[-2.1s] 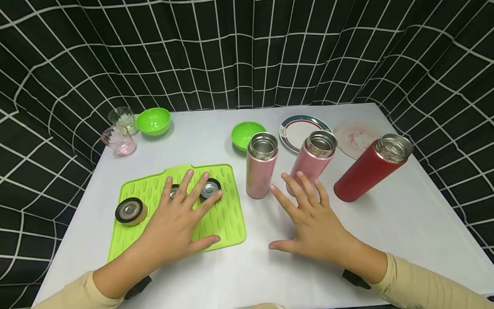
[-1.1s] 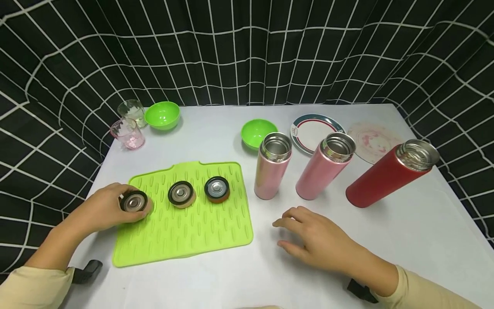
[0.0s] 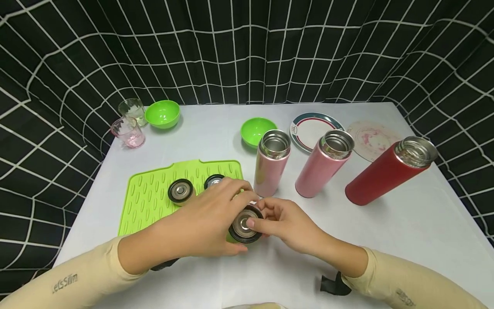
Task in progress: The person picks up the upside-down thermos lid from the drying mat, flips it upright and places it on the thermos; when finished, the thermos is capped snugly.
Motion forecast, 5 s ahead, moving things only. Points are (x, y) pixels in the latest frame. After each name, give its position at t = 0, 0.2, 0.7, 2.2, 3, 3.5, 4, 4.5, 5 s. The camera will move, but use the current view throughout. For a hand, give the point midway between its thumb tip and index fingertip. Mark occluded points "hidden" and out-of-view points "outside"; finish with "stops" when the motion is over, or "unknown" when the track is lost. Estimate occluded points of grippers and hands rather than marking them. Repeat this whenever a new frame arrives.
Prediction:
pink thermos lid with steel top: (246, 224) (251, 213) (248, 208) (277, 139) (272, 140) stops
left hand: (257, 227) (253, 218) (255, 210) (282, 139) stops
right hand: (256, 221) (259, 216) (264, 212) (266, 170) (266, 171) stops

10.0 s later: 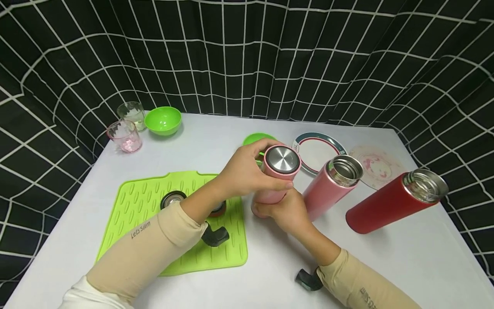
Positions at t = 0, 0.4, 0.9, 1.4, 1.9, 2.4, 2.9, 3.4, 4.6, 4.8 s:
pink thermos lid with steel top: (173, 200) (173, 200) (173, 200) (174, 201) (175, 202) (193, 211) (250, 256) (259, 259) (253, 235) (267, 227)
pink thermos bottle: (331, 186) (331, 186) (331, 186) (331, 186) (331, 186) (331, 186) (331, 186) (331, 186) (322, 198) (301, 237)
left hand: (292, 167) (293, 167) (291, 164) (217, 175) (181, 202) (199, 215) (259, 254) (272, 251) (266, 238) (280, 232)
right hand: (264, 198) (264, 197) (273, 198) (285, 235) (280, 247) (262, 241) (258, 253) (272, 264) (310, 210) (292, 246)

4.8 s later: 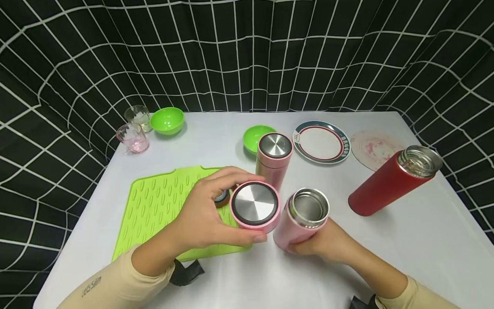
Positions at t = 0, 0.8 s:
pink thermos lid with steel top: (255, 206) (297, 213)
pink thermos bottle: (299, 221) (281, 237)
left hand: (269, 211) (308, 215)
right hand: (291, 230) (281, 242)

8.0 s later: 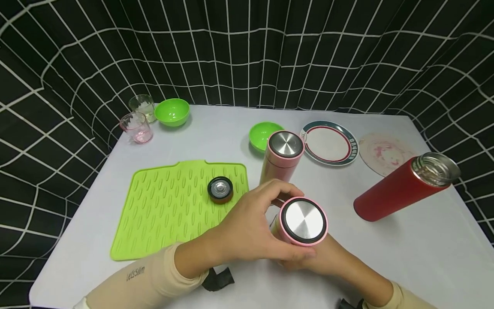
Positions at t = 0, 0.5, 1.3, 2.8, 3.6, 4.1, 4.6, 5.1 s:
pink thermos lid with steel top: (303, 221) (310, 218) (347, 155) stops
red thermos lid with steel top: (221, 190) (221, 190) (220, 191) (268, 251) (271, 241) (247, 215) (256, 214) (309, 224)
pink thermos bottle: (278, 233) (291, 237) (328, 179) stops
red thermos bottle: (404, 188) (404, 188) (404, 188) (404, 188) (404, 188) (402, 191) (376, 218) (285, 239)
left hand: (311, 226) (300, 218) (225, 188) (273, 258) (282, 246) (258, 222) (267, 220) (317, 231)
right hand: (285, 249) (291, 241) (320, 193) (277, 253) (306, 251) (407, 195) (357, 227) (290, 253)

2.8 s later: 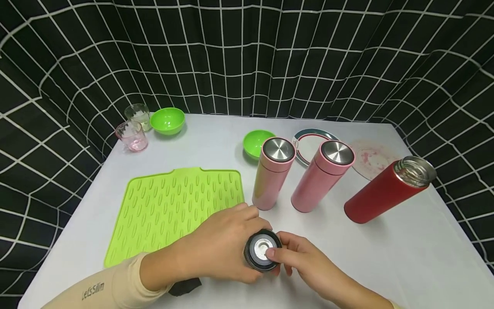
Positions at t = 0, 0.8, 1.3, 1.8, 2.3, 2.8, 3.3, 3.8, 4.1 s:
red thermos lid with steel top: (263, 251) (267, 238) (243, 215) (252, 214) (301, 220) (309, 220) stops
red thermos bottle: (387, 191) (387, 191) (386, 192) (364, 218) (280, 240) stops
left hand: (269, 257) (276, 244) (254, 222) (263, 219) (308, 227) (316, 226) stops
right hand: (272, 252) (299, 246) (390, 196) (346, 227) (284, 253) (280, 255) (285, 254) (288, 249) (288, 249)

